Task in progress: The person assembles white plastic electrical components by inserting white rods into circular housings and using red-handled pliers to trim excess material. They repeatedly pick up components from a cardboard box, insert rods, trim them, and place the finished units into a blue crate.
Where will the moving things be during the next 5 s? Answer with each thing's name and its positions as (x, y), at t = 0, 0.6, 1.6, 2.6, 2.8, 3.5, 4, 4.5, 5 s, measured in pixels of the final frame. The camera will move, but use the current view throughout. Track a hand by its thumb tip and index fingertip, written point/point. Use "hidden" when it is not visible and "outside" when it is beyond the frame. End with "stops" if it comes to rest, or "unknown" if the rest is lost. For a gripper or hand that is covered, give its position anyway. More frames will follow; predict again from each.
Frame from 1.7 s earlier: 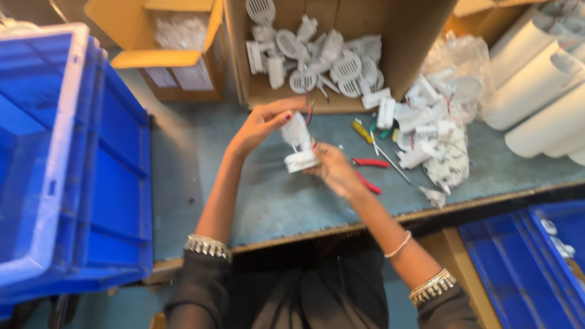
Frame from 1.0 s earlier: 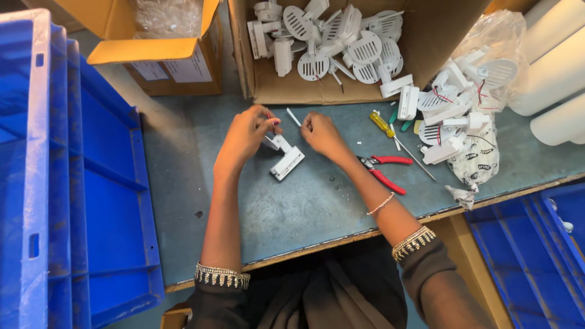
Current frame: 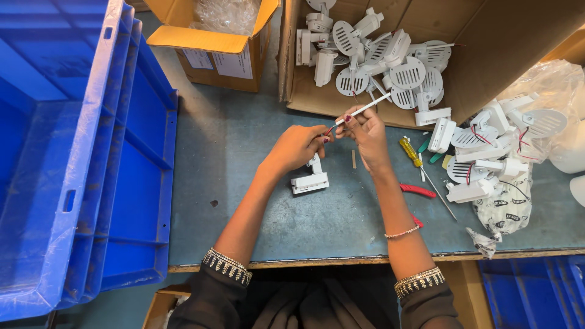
thin white tube: (364, 108) (359, 113) (342, 124) (337, 132) (337, 132) (327, 127) (335, 135) (332, 138) (325, 144)
left hand: (324, 140)/(329, 137) (323, 140)/(327, 141) (320, 150)/(308, 129) (323, 124)/(320, 128) (321, 118)/(319, 119) (316, 116)/(313, 119) stops
right hand: (348, 117)/(347, 115) (345, 120)/(343, 118) (325, 134)/(322, 131) (327, 147)/(323, 146) (327, 147)/(324, 148) (319, 148)/(316, 144) (323, 149)/(325, 149) (328, 145)/(324, 142) (326, 146)/(321, 143)

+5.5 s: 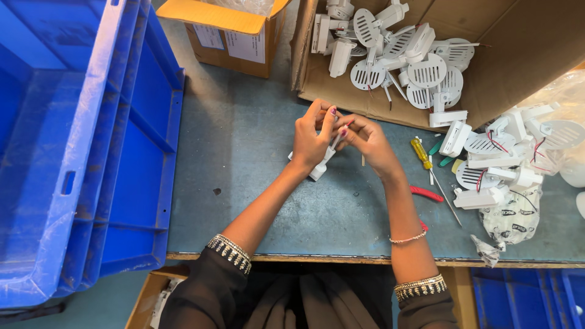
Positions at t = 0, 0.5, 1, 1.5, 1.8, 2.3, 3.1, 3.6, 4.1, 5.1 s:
white plastic fitting with round slotted plate: (322, 163) (320, 157) (457, 65) (455, 45) stops
thin white tube: (338, 139) (335, 130) (505, 58) hidden hidden hidden hidden hidden hidden hidden
yellow-handled screwdriver: (431, 171) (431, 171) (431, 171) (431, 171) (438, 173) (438, 155) (438, 155) (438, 155) (438, 155) hidden
short white tube: (431, 173) (431, 173) (431, 173) hidden hidden hidden (455, 144) (442, 148) (430, 151) outside
left hand: (334, 110)/(333, 112) (324, 100)/(321, 90) (313, 94)/(315, 89) (318, 96)/(321, 93) (320, 95)/(322, 90) (322, 96)/(326, 93) (324, 97)/(333, 99) (326, 97)/(333, 100) (325, 97)/(332, 100) (264, 79)/(268, 76)
right hand: (343, 132)/(337, 130) (326, 150)/(327, 135) (474, 66)/(478, 66) (437, 164)/(441, 168) (434, 166)/(439, 168) (417, 133)/(433, 133) (460, 129)/(451, 132) (434, 133)/(434, 132) (414, 156)/(409, 160) outside

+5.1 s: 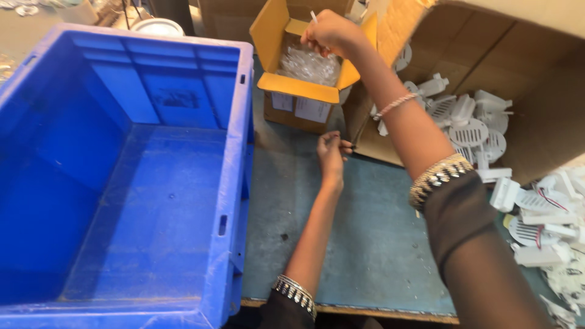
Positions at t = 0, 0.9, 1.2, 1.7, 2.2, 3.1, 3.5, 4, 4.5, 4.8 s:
left hand: (336, 137)/(338, 134) (374, 181)/(362, 183) (375, 178)/(361, 177) (375, 179)/(362, 178) (377, 179)/(362, 177) (384, 178)/(365, 177) stops
right hand: (308, 37)/(307, 45) (290, 97)/(288, 101) (298, 100)/(299, 104) (301, 98)/(301, 100) (304, 96)/(305, 97) (302, 92)/(304, 93) (304, 93)/(307, 94) stops

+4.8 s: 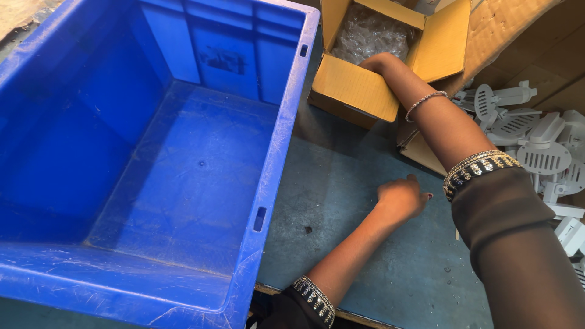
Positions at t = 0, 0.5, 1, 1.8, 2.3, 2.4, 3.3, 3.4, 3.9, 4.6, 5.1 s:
bunch of thin white tubes: hidden hidden hidden (348, 49) (425, 52) (477, 95) (486, 243) (491, 244) stops
left hand: (430, 195)/(409, 188) (429, 197)/(408, 187) (429, 196)/(408, 186) (429, 194)/(408, 185) (427, 187)/(410, 184) (425, 177)/(415, 176) (416, 189)/(418, 190) (415, 190)/(416, 190) (421, 195)/(420, 192) (420, 194)/(417, 187) (421, 193)/(417, 186)
right hand: (355, 80)/(358, 83) (353, 78)/(356, 81) (352, 77)/(356, 80) (348, 71)/(354, 76) (394, 31)/(410, 54) (448, 68)/(457, 90) (476, 226)/(455, 207) (474, 233)/(457, 213) (483, 241)/(474, 226) (467, 241)/(467, 237) (456, 246)/(455, 239)

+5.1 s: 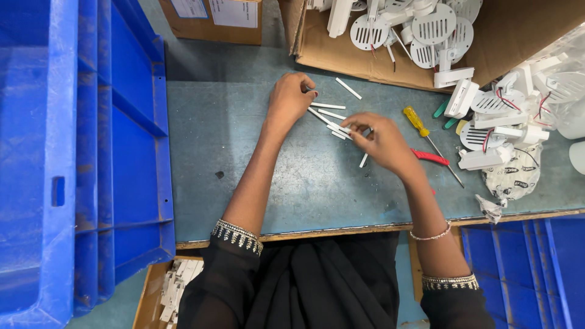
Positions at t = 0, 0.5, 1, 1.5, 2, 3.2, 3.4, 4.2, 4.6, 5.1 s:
few short white tube pieces: hidden (344, 131) (390, 116) (392, 139) (375, 163) (340, 63) outside hidden hidden hidden
white plastic fitting with round slotted plate: (483, 150) (483, 150) (483, 150) (483, 150) (483, 150) (483, 150) (483, 150) (483, 150) (483, 150) (498, 162)
left hand: (315, 94)/(310, 87) (315, 94)/(309, 87) (313, 86)/(308, 82) (312, 85)/(306, 81) (310, 82)/(305, 80) (302, 70)/(301, 70) (304, 69)/(301, 70) (308, 71)/(306, 70) (306, 78)/(306, 74) (326, 103)/(329, 88)
right hand: (351, 135)/(349, 129) (340, 133)/(342, 129) (388, 120)/(384, 119) (393, 141)/(389, 137) (369, 169)/(367, 161) (343, 72)/(342, 76) outside (430, 101)/(440, 84) (513, 180)/(554, 171) (514, 178)/(544, 170)

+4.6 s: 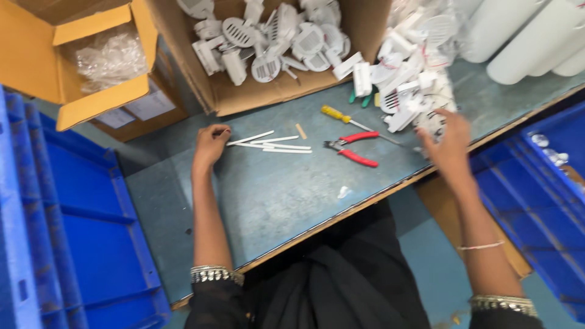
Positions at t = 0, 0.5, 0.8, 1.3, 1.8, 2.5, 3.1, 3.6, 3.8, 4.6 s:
white plastic fitting with round slotted plate: (399, 111) (409, 120) (405, 143) (302, 194) (275, 203) (259, 197) (257, 191) (257, 202) (258, 204) (262, 211)
thin white tube: (287, 151) (287, 151) (287, 151) (287, 151) (287, 151) (289, 158) (298, 142) (329, 139) (328, 146) (319, 158)
left hand: (227, 131)/(227, 128) (236, 145)/(234, 133) (303, 202)/(310, 191) (300, 217)/(293, 196) (280, 223)/(268, 214) (266, 205)/(271, 199) (285, 197)/(288, 198) (297, 196)/(299, 199) (298, 199)/(300, 205) (301, 200)/(303, 205)
right hand: (417, 129)/(441, 108) (412, 128)/(428, 112) (422, 145)/(419, 127) (323, 236)/(320, 220) (279, 251)/(273, 241) (308, 180)/(305, 175) (318, 169)/(318, 168) (322, 177)/(316, 169) (319, 179)/(315, 174) (316, 183)/(310, 178)

